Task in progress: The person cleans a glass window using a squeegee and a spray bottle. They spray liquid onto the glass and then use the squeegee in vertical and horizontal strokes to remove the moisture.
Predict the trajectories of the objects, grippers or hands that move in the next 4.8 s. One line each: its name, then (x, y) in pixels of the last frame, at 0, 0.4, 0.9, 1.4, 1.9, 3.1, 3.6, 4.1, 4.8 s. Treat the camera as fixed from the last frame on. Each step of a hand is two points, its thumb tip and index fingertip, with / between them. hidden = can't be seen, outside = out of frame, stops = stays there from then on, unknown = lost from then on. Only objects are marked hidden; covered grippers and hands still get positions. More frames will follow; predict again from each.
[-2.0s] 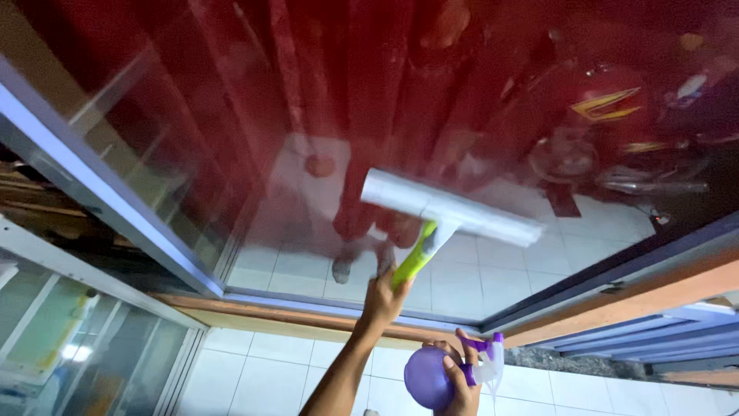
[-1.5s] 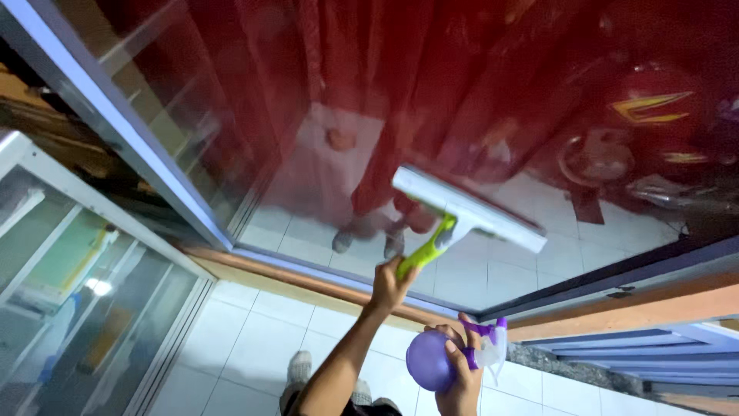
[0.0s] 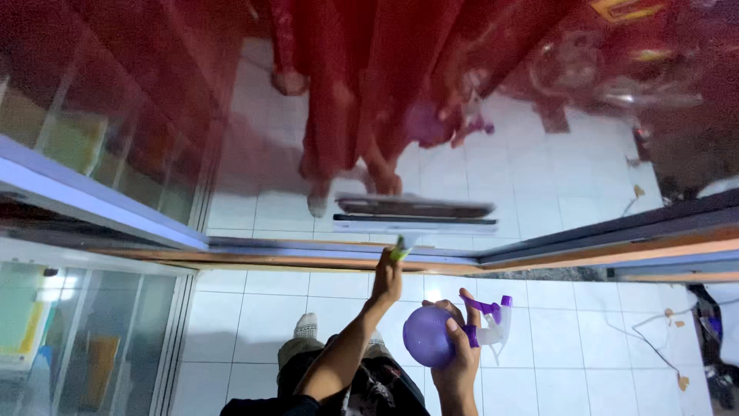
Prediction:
green and white squeegee: (409, 233) (344, 226) (342, 226) (289, 218) (291, 178) (428, 188) (422, 193) (382, 234) (255, 227)
purple spray bottle: (445, 335) (457, 319) (424, 320) (386, 310) (363, 314) (485, 334) (510, 332) (513, 331) (409, 315)
left hand: (396, 257)/(399, 252) (345, 262)/(351, 253) (333, 263)/(332, 261) (299, 251)/(305, 250) (291, 231)/(307, 238) (416, 238)/(414, 234) (419, 241)/(419, 240) (379, 277)/(382, 272) (266, 272)/(284, 270)
right hand: (451, 325)/(463, 292) (460, 307)/(465, 273) (426, 306)/(426, 272) (386, 299)/(394, 264) (362, 301)/(374, 269) (491, 321)/(493, 287) (514, 321)/(517, 284) (515, 315)/(519, 288) (405, 307)/(410, 273)

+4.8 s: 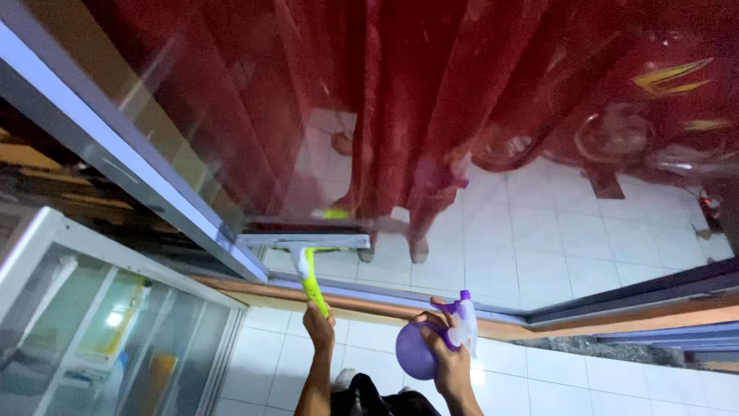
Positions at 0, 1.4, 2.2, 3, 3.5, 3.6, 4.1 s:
green and white squeegee: (303, 253) (556, 235) (348, 207) (304, 221) (233, 166) (259, 183) (415, 225)
purple spray bottle: (431, 344) (535, 366) (506, 359) (409, 355) (397, 355) (403, 364) (463, 362)
left hand: (307, 293)/(323, 295) (499, 275)/(478, 270) (381, 263)/(391, 268) (318, 264)/(329, 270) (270, 242)/(299, 237) (285, 248)/(313, 246) (387, 275)/(388, 279)
right hand: (426, 334)/(434, 305) (539, 356)/(556, 335) (508, 347)/(520, 321) (408, 341)/(427, 320) (398, 344)/(415, 325) (402, 348)/(422, 328) (464, 348)/(481, 332)

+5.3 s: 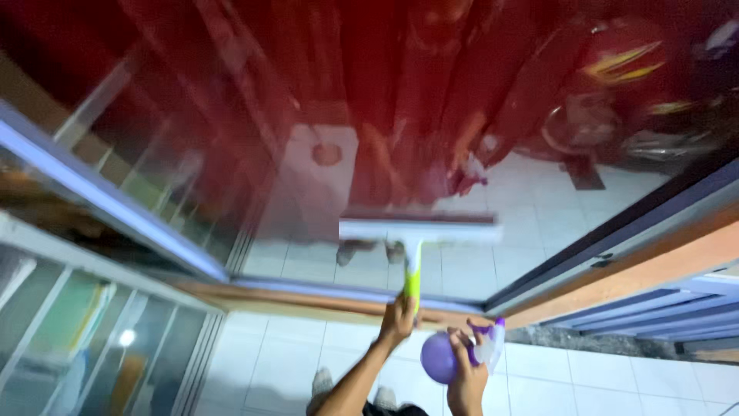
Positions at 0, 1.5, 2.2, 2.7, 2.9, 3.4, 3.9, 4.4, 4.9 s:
green and white squeegee: (413, 245) (378, 198) (253, 216) (199, 200) (242, 245) (251, 225) (337, 247) (335, 241) (378, 263)
purple spray bottle: (453, 356) (434, 348) (354, 354) (318, 346) (318, 346) (345, 367) (375, 366) (430, 365) (449, 374)
left hand: (413, 295)/(418, 299) (381, 258)/(391, 259) (258, 260)/(275, 269) (205, 250)/(230, 251) (239, 271)/(257, 274) (254, 273)/(275, 269) (311, 284)/(316, 279) (349, 286)/(366, 286) (384, 307)/(391, 311)
right hand: (454, 343)/(468, 326) (436, 333)/(452, 317) (353, 337)/(374, 322) (316, 330)/(340, 314) (315, 331)/(339, 315) (345, 349)/(370, 337) (374, 352)/(397, 338) (428, 343)/(445, 328) (446, 341)/(451, 331)

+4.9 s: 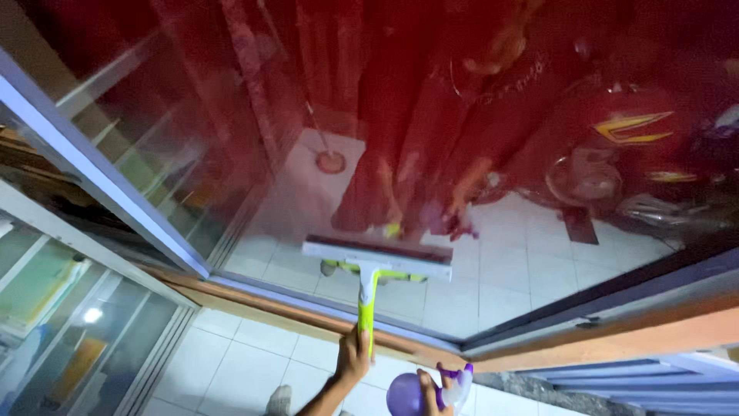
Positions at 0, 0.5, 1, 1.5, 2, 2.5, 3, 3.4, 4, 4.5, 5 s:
green and white squeegee: (371, 270) (379, 264) (466, 210) (280, 199) (245, 205) (260, 253) (339, 249) (417, 190) (481, 206) (409, 247) (397, 272)
purple spray bottle: (420, 396) (420, 383) (395, 372) (361, 388) (301, 368) (323, 384) (365, 372) (397, 371) (434, 397) (439, 389) (421, 373)
left hand: (368, 316)/(374, 321) (370, 300)/(369, 304) (401, 280)/(401, 276) (262, 257)/(279, 263) (230, 255)/(254, 259) (247, 289)/(272, 293) (318, 294)/(327, 306) (380, 256)/(386, 265) (440, 274)/(440, 276) (396, 291)/(403, 305) (365, 308)/(364, 315)
right hand: (424, 362)/(430, 353) (417, 360)/(422, 348) (400, 355)/(418, 349) (363, 368)/(402, 368) (308, 345)/(341, 343) (327, 361)/(371, 359) (365, 356)/(410, 357) (402, 356)/(424, 347) (436, 379)/(455, 372) (435, 366)/(447, 354) (428, 334)/(443, 326)

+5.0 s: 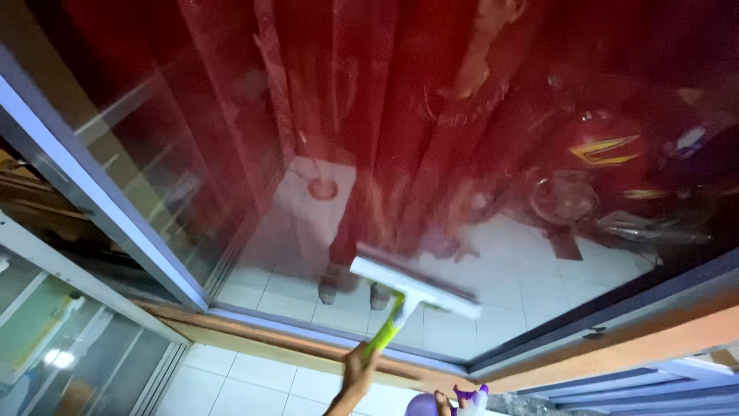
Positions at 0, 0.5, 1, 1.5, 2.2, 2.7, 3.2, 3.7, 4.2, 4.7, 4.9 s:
green and white squeegee: (409, 300) (299, 206) (234, 173) (245, 218) (339, 270) (366, 295) (453, 264) (527, 222) (425, 320) (496, 259) (402, 308)
purple spray bottle: (436, 407) (399, 382) (330, 363) (314, 375) (363, 410) outside outside outside outside outside outside
left hand: (378, 339)/(376, 346) (290, 262)/(302, 280) (224, 230)/(239, 242) (220, 269)/(240, 276) (316, 302)/(321, 309) (362, 337)/(375, 336) (434, 319)/(429, 324) (484, 292)/(477, 288) (406, 353)/(402, 353) (452, 314)/(445, 315) (382, 342)/(381, 343)
right hand: (441, 365)/(455, 355) (403, 344)/(419, 333) (329, 335)/(350, 322) (315, 344)/(339, 331) (366, 390)/(392, 383) (417, 415)/(441, 408) outside/(460, 411) outside outside outside/(459, 415) outside/(456, 411)

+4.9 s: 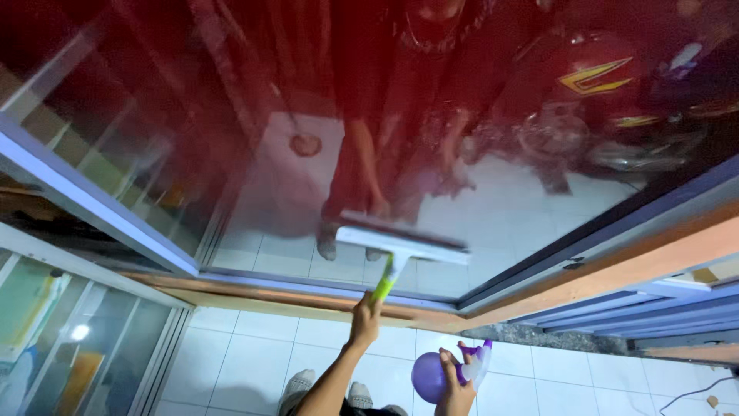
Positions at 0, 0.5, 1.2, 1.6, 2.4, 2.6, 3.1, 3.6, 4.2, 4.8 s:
green and white squeegee: (397, 257) (309, 176) (228, 170) (284, 210) (302, 214) (298, 215) (338, 218) (431, 148) (418, 182) (403, 250)
purple spray bottle: (443, 374) (406, 348) (369, 333) (309, 325) (252, 302) (241, 303) (209, 301) (187, 291) (209, 296) (199, 311)
left hand: (381, 292)/(381, 293) (315, 236)/(333, 248) (245, 226)/(260, 231) (263, 269)/(271, 267) (238, 299)/(241, 271) (258, 337)/(234, 275) (217, 327)/(214, 281) (197, 317)/(189, 273) (205, 311)/(220, 275) (194, 318)/(196, 271)
right hand: (444, 356)/(461, 344) (407, 329)/(424, 316) (365, 315)/(396, 301) (306, 318)/(317, 295) (243, 286)/(252, 269) (227, 285)/(239, 264) (282, 295)/(278, 275) (363, 240)/(376, 222) (367, 251)/(373, 231) (370, 304)/(360, 302)

